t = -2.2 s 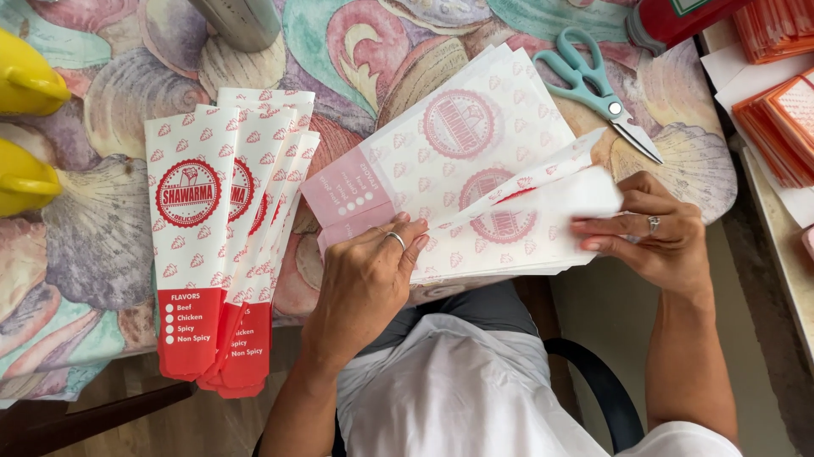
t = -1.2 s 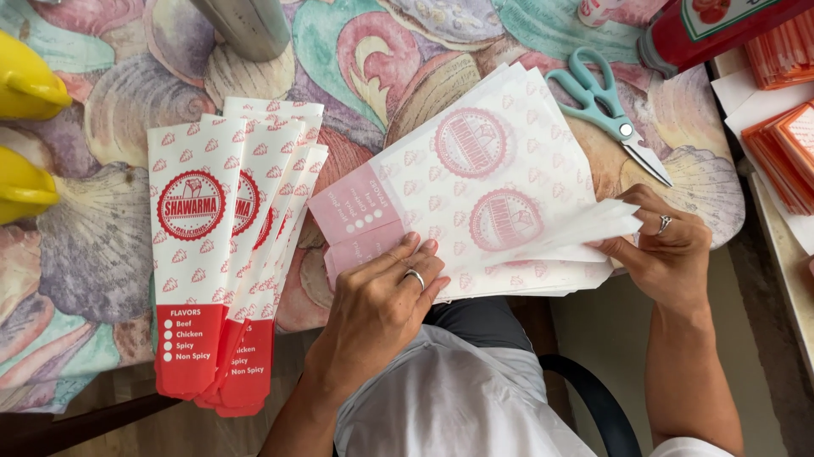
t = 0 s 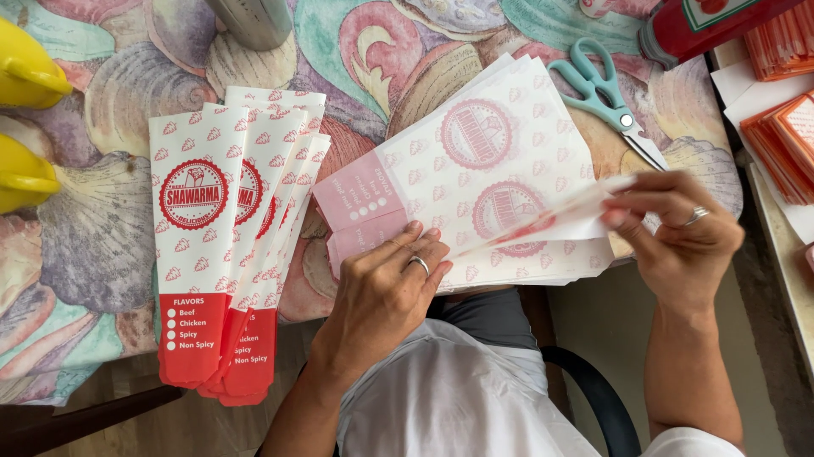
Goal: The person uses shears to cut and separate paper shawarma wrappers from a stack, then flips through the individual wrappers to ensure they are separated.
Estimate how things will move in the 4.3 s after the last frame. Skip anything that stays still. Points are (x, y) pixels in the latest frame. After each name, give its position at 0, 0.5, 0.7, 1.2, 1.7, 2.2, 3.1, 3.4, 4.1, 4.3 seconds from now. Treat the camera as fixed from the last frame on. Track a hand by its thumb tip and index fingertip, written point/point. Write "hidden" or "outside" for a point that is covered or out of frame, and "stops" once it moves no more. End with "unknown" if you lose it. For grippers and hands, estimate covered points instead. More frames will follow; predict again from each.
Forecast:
shawarma paper wrapper sheet: (464, 178) (486, 183) (482, 179) (511, 149) (514, 152) (514, 176) (516, 146) (499, 145) (483, 158) (483, 160)
left hand: (444, 262)/(440, 254) (452, 264)/(447, 260) (465, 282)/(437, 258) (350, 193)/(329, 174) (355, 203)/(333, 189) (360, 199)/(348, 183) (350, 196)/(341, 188) (351, 205)/(320, 213) (397, 242)/(404, 241) (393, 244)/(401, 241)
right hand: (603, 215)/(625, 214) (653, 126)/(596, 169) (585, 186)/(576, 159) (626, 171)/(671, 190) (604, 186)/(638, 184) (595, 189)/(615, 178) (598, 175)/(645, 208) (595, 177)/(623, 195) (589, 179)/(593, 165) (592, 176)/(595, 157)

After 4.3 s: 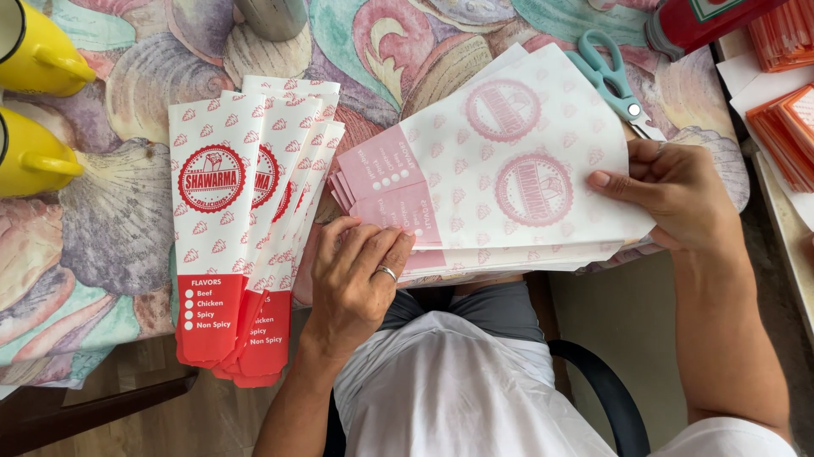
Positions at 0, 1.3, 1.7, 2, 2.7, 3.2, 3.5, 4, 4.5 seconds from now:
shawarma paper wrapper sheet: (490, 160) (482, 169) (482, 168) (481, 171) (468, 187) (467, 187) (475, 169) (481, 172) (481, 172)
left hand: (402, 241)/(409, 238) (376, 257)/(378, 237) (373, 259)/(378, 239) (344, 258)/(327, 236) (347, 247)/(336, 219) (344, 248)/(330, 226) (414, 280)/(393, 250) (380, 255)/(387, 253) (384, 260)/(382, 262)
right hand: (597, 176)/(600, 158) (474, 248)/(456, 250) (475, 256)/(456, 248) (474, 259)/(457, 253) (460, 280)/(446, 277) (460, 279)/(446, 274) (471, 256)/(458, 249) (465, 260)/(455, 253) (464, 254)/(452, 251)

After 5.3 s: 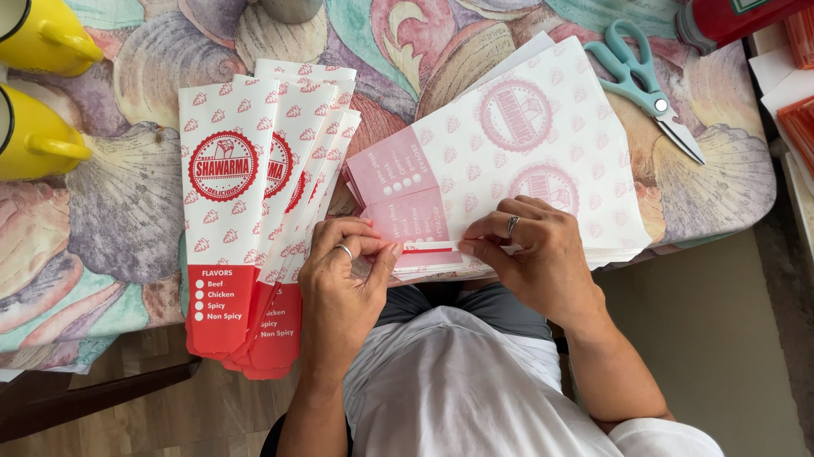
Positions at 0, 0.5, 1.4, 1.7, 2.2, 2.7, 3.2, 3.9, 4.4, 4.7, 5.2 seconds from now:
shawarma paper wrapper sheet: (496, 168) (495, 169) (491, 168) (489, 168) stops
left hand: (399, 242)/(381, 255) (392, 240)/(398, 243) (463, 288)/(462, 247) (424, 274)/(469, 243) (422, 278)/(490, 245) stops
right hand: (463, 238)/(468, 241) (466, 238)/(464, 238) (503, 240)/(508, 243) (503, 239)/(518, 241) (532, 244)/(541, 246) (521, 240)/(535, 243) (550, 240)/(553, 240) (557, 245)/(570, 244) (574, 240)/(590, 237) (603, 239)/(608, 236) (650, 130)/(664, 110)

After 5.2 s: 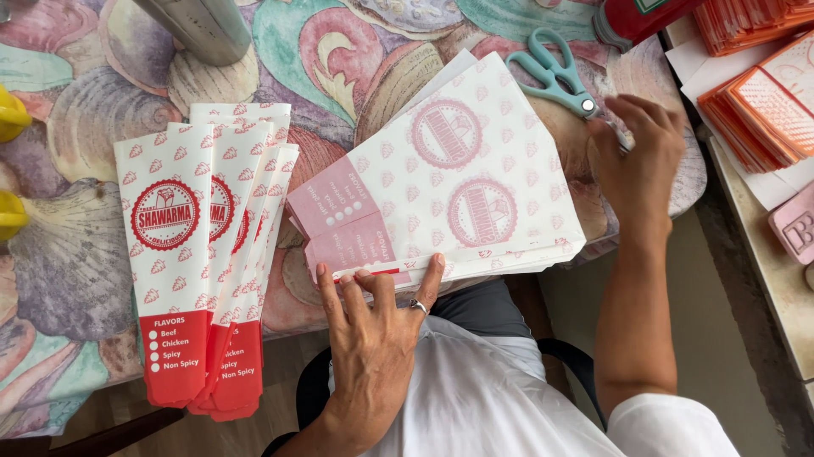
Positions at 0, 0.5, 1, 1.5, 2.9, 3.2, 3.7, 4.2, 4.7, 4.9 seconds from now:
teal-handled scissors: (572, 93) (657, 211) (528, 276) (523, 283) (540, 274) (674, 266) (479, 276) (442, 278) (422, 284) (417, 282)
left hand: (391, 298)/(441, 254) (385, 297)/(435, 257) (387, 296)/(438, 258) (387, 295)/(442, 259) (386, 295)/(444, 257) (389, 294)/(444, 256) (425, 288)/(398, 264) (426, 289)/(387, 272) (411, 288)/(374, 279) (416, 296)/(368, 275)
right hand: (594, 123)/(605, 102) (636, 228)/(653, 221) (535, 298)/(553, 298) (529, 306)/(541, 294) (540, 299)/(554, 289) (653, 279)/(675, 294) (488, 299)/(499, 294) (456, 298)/(476, 301) (431, 307)/(457, 310) (430, 313)/(434, 301)

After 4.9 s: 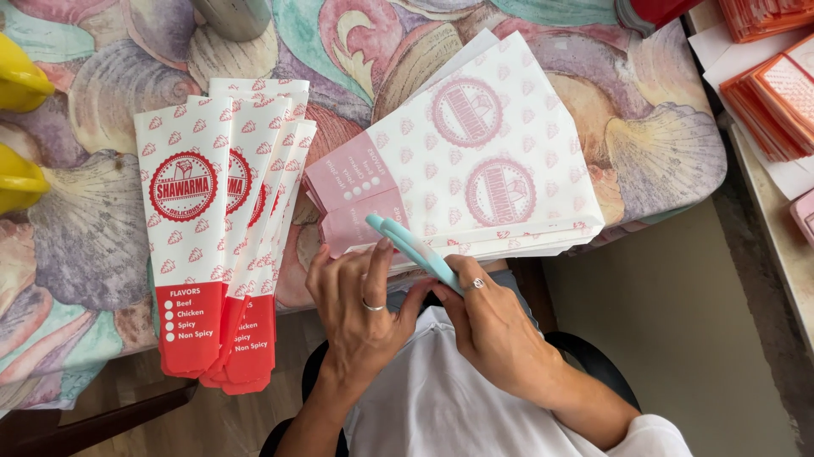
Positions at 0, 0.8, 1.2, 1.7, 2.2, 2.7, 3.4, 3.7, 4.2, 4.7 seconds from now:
teal-handled scissors: (430, 260) (325, 278) (399, 262) (373, 250) (332, 246) (258, 246) (264, 199) (253, 195) (259, 213) (259, 213)
shawarma paper wrapper sheet: (452, 164) (447, 161) (453, 155) (448, 156) (446, 155) (442, 148) (442, 154) (440, 157) (443, 156) (462, 169)
left hand: (428, 274)/(383, 250) (340, 305)/(325, 290) (403, 293)/(389, 258) (385, 276)/(367, 283) (349, 279)/(332, 284) (287, 276)/(268, 280) (287, 225)/(256, 202) (279, 220)/(270, 175) (352, 125)/(352, 132) (378, 197)/(386, 200)
right hand: (441, 292)/(446, 281) (456, 277)/(448, 251) (452, 268)/(447, 237) (452, 263)/(442, 238) (449, 264)/(439, 239) (447, 265)/(437, 239) (440, 273)/(437, 236) (439, 272)/(436, 238) stops

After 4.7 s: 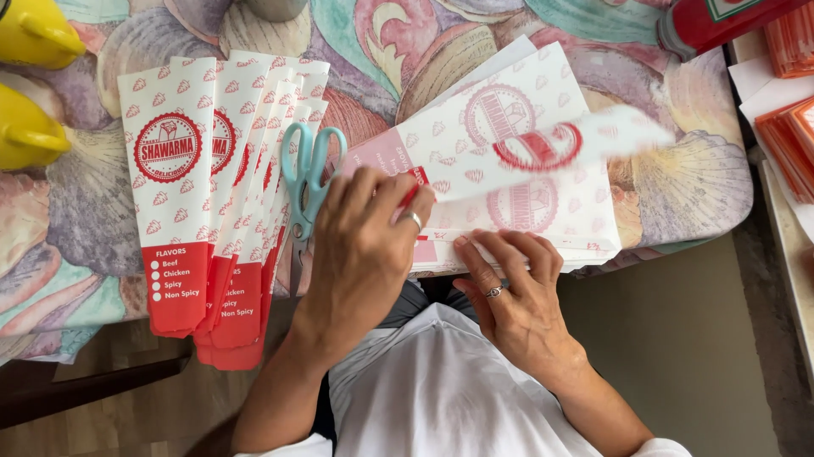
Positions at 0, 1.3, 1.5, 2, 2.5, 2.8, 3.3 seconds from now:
shawarma paper wrapper sheet: (499, 171) (487, 195) (488, 196) (486, 195) stops
left hand: (411, 190)/(419, 194) (409, 229)/(417, 223) (400, 229)/(406, 224) (387, 216)/(398, 219) (386, 215)/(399, 220) (393, 220)/(402, 220) (392, 222)/(395, 227)
right hand: (459, 275)/(462, 244) (525, 234)/(514, 237) (526, 231)/(515, 237) (527, 234)/(523, 229) stops

